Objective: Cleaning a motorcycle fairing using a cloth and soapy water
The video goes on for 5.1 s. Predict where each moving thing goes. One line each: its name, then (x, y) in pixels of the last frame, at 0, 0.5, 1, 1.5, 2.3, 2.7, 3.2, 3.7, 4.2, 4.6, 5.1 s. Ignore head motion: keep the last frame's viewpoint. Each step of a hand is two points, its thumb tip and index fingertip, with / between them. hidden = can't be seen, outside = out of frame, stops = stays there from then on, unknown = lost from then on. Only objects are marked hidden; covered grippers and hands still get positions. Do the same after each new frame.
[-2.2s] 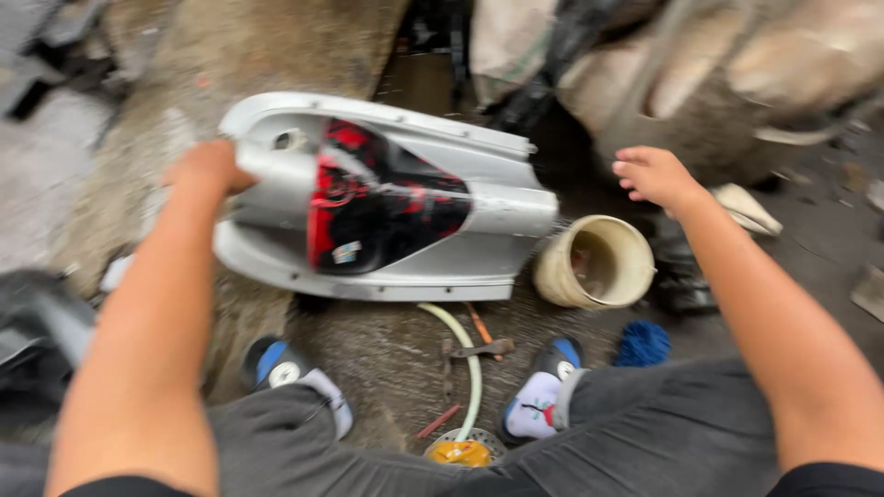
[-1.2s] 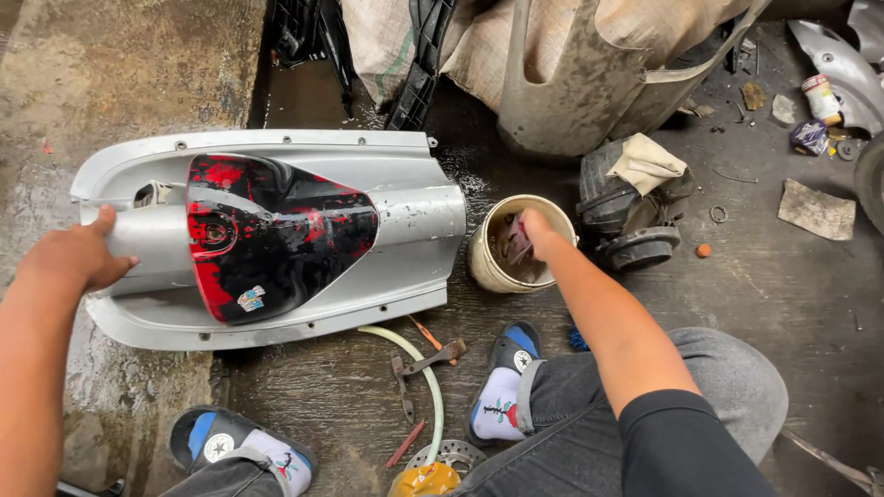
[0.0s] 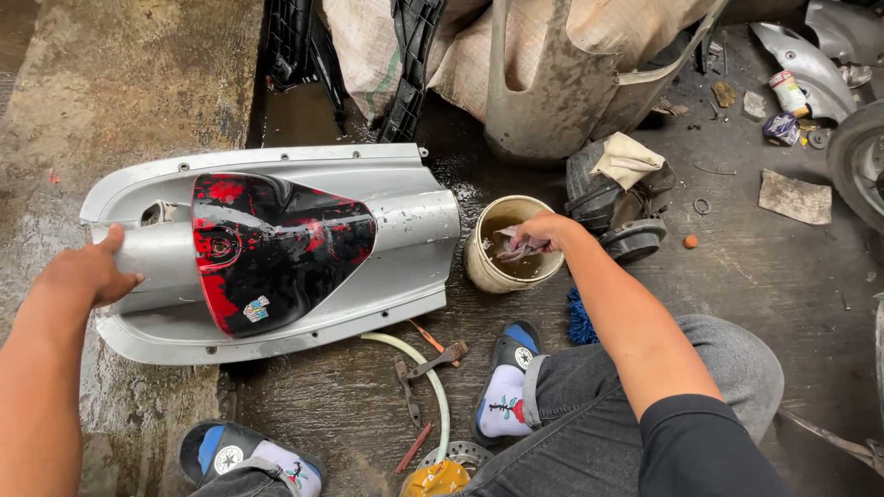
silver fairing with red and black panel: (274, 254) (279, 250) (281, 248) (304, 236) (286, 227) (273, 233) (279, 233) (276, 236) (280, 233) (273, 237) (263, 243)
small purplish cleaning cloth: (519, 246) (516, 231) (523, 248) (528, 209) (207, 268) (221, 275) (216, 282) (192, 333) (269, 331) (178, 356) (125, 346)
left hand: (137, 278)/(114, 228) (147, 269)/(118, 220) (146, 268)/(118, 221) (163, 254)/(130, 210) (156, 248)/(107, 239) (149, 244)/(102, 235) (155, 246)/(103, 235) (156, 245)/(105, 233) (151, 249)/(106, 228) (143, 253)/(124, 243) (134, 255)/(121, 242)
right hand: (515, 242)/(520, 245) (531, 236)/(520, 218) (516, 232)/(513, 234) (530, 187)/(523, 183) (209, 293)/(189, 251) (222, 311)/(201, 292) (225, 315)/(200, 306) (230, 346)/(190, 345) (306, 346)/(273, 341) (217, 379)/(174, 368) (158, 371)/(114, 363)

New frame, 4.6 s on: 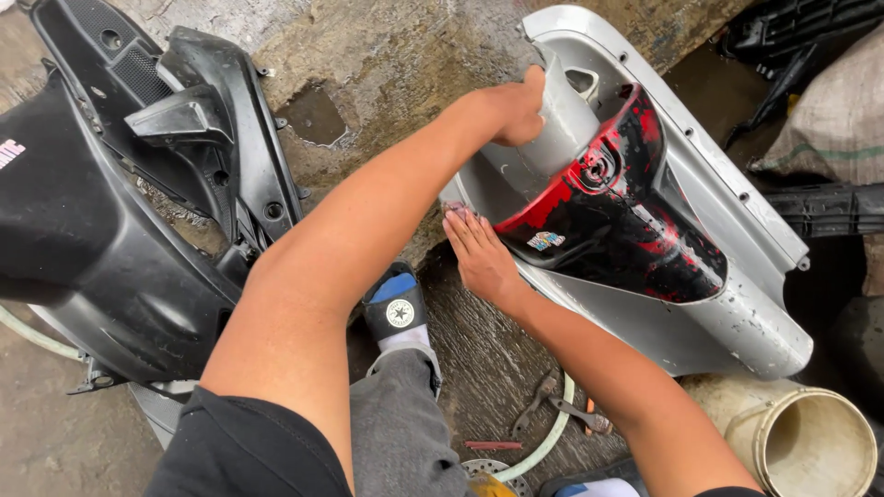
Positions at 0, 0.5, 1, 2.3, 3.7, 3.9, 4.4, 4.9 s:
silver fairing with red and black panel: (635, 207) (628, 207) (630, 213) (627, 212) (615, 213) (607, 209) (594, 204) (594, 206)
small purplish cleaning cloth: (457, 211) (448, 174) (444, 159) (449, 144) (482, 151) (483, 153) (481, 147) (472, 122)
left hand: (532, 118)/(525, 93) (528, 114)/(527, 92) (424, 122)/(436, 127) (448, 121)/(452, 112) (463, 161)/(441, 117) (458, 160)/(434, 121) stops
right hand: (460, 254)/(449, 219) (445, 214)/(432, 181) (451, 200)/(429, 163) (449, 197)/(446, 154) (501, 170)/(476, 158) (496, 152)/(472, 138) (483, 148)/(479, 137) (479, 130)/(469, 111)

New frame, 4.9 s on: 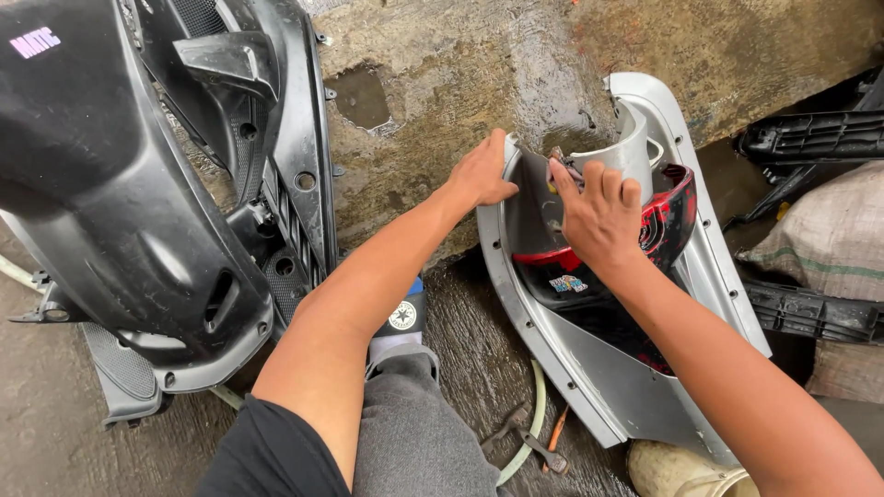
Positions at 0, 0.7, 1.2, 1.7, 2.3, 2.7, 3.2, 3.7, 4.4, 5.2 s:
silver fairing with red and black panel: (630, 273) (628, 273) (631, 271) (632, 280) (654, 281) (671, 282) (671, 284) (668, 284) (656, 289) (646, 283)
small purplish cleaning cloth: (559, 168) (566, 209) (587, 188) (610, 164) (657, 222) (623, 258) (608, 253) (578, 330) (528, 298) (538, 307)
left hand: (514, 188)/(499, 153) (512, 188)/(497, 152) (514, 188)/(499, 153) (511, 192)/(497, 154) (568, 249)/(560, 246) (581, 259)/(581, 263) (579, 258)/(575, 266) (578, 262)/(575, 267) (565, 268)/(545, 269) (555, 260)/(541, 261)
right hand: (564, 178)/(559, 157) (572, 210)/(573, 217) (572, 218)/(575, 222) (608, 181)/(602, 152) (604, 268)/(660, 222) (603, 305)/(617, 261) (580, 307)/(606, 255) (582, 359)/(570, 331) (524, 325)/(517, 292) (530, 337)/(537, 303)

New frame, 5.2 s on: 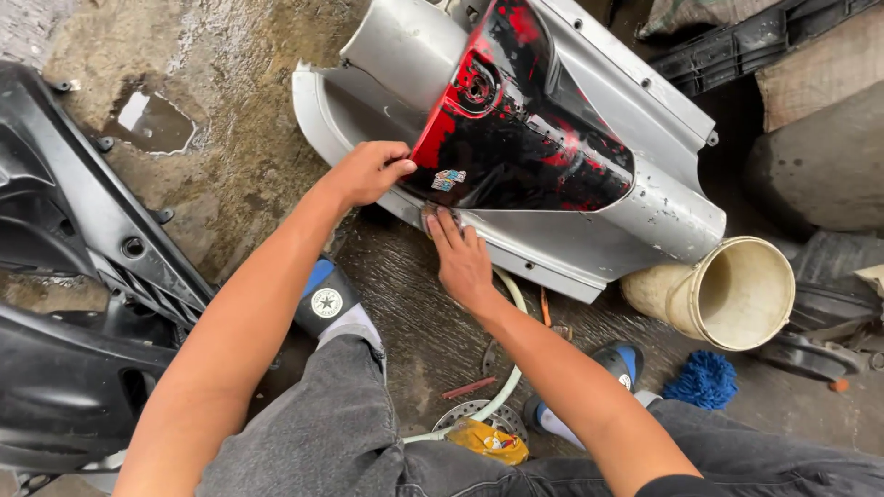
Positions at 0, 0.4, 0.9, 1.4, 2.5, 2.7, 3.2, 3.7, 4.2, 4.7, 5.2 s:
silver fairing with red and black panel: (508, 131) (513, 129) (510, 129) (510, 120) (463, 110) (475, 114) (513, 119) (505, 125) (506, 128) stops
small purplish cleaning cloth: (437, 215) (457, 222) (484, 235) (511, 241) (684, 269) (667, 256) (687, 275) (584, 178) (489, 190) (469, 211) (485, 217)
left hand: (412, 166)/(403, 176) (413, 166)/(404, 174) (411, 165)/(398, 172) (409, 160)/(397, 170) (344, 159)/(314, 137) (392, 166)/(360, 136) (433, 143)/(408, 123) (450, 171)/(408, 138) (448, 180)/(406, 131) (453, 179)/(406, 126) (453, 179)/(414, 137)
right hand: (449, 246)/(431, 214) (461, 258)/(448, 222) (495, 271)/(476, 238) (517, 273)/(504, 244) (696, 272)/(684, 252) (661, 274)/(678, 235) (702, 273)/(682, 257) (600, 209)/(576, 171) (511, 218)/(489, 196) (482, 226)/(464, 209) (488, 249)/(476, 217)

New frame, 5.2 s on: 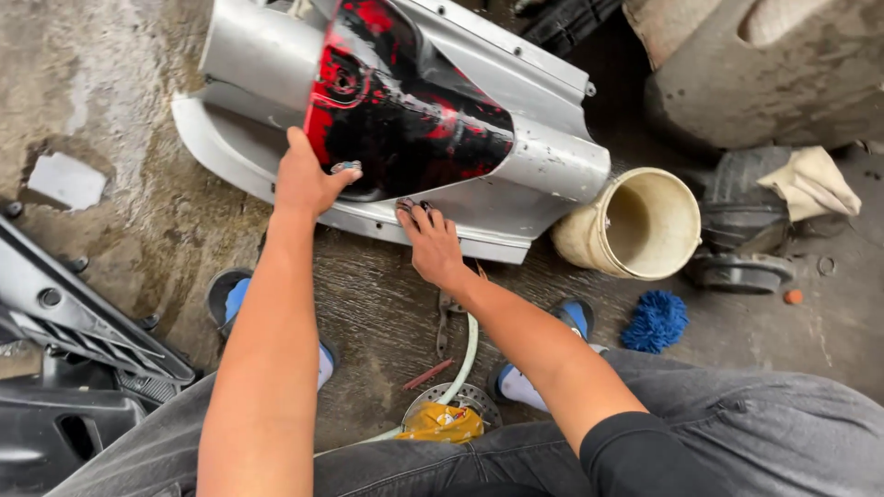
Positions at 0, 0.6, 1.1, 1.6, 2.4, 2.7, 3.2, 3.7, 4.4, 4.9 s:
silver fairing with red and black panel: (401, 117) (398, 111) (399, 112) (405, 118) (403, 114) (398, 108) (391, 99) (394, 102) stops
small purplish cleaning cloth: (410, 208) (523, 229) (510, 241) (463, 238) (494, 232) (528, 236) (507, 234) (507, 214) (520, 190) (479, 174)
right hand: (422, 239)/(401, 210) (525, 256)/(513, 231) (504, 266)/(495, 237) (464, 268)/(455, 238) (485, 265)/(487, 228) (508, 257)/(528, 229) (533, 226)/(540, 224) (502, 216)/(523, 208) (522, 191)/(533, 192) (469, 180)/(475, 175)

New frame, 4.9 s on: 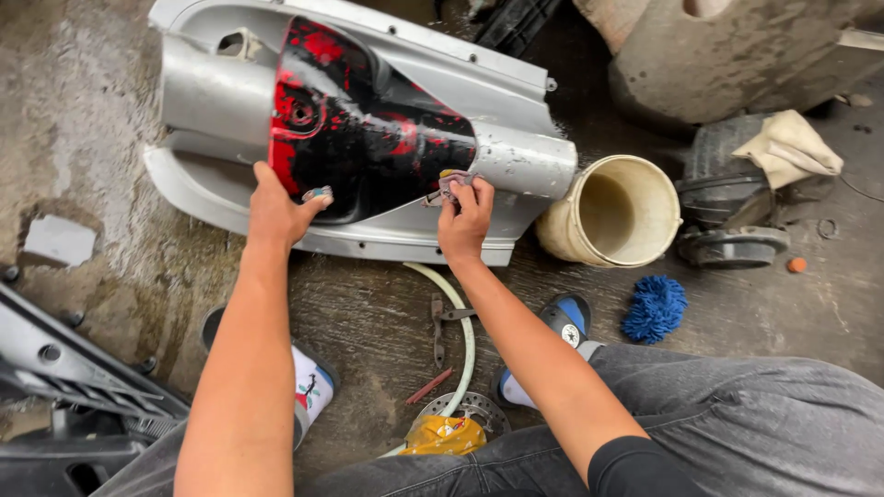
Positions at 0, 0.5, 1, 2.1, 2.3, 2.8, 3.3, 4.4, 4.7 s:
small purplish cleaning cloth: (453, 186) (451, 234) (373, 233) (401, 205) (389, 221) (418, 233) (446, 237) hidden hidden
left hand: (328, 201)/(277, 177) (331, 202)/(278, 176) (332, 200)/(268, 166) (327, 202)/(264, 168) (328, 201)/(265, 168) (325, 201)/(262, 166) (326, 204)/(268, 170) (325, 201)/(261, 165) (324, 201)/(265, 162)
right hand: (445, 193)/(449, 189) (455, 245)/(446, 234) (379, 266)/(370, 230) (412, 213)/(395, 209) (394, 249)/(387, 229) (422, 249)/(405, 238) (445, 255)/(429, 246) (447, 257)/(446, 259) (412, 264)/(412, 263)

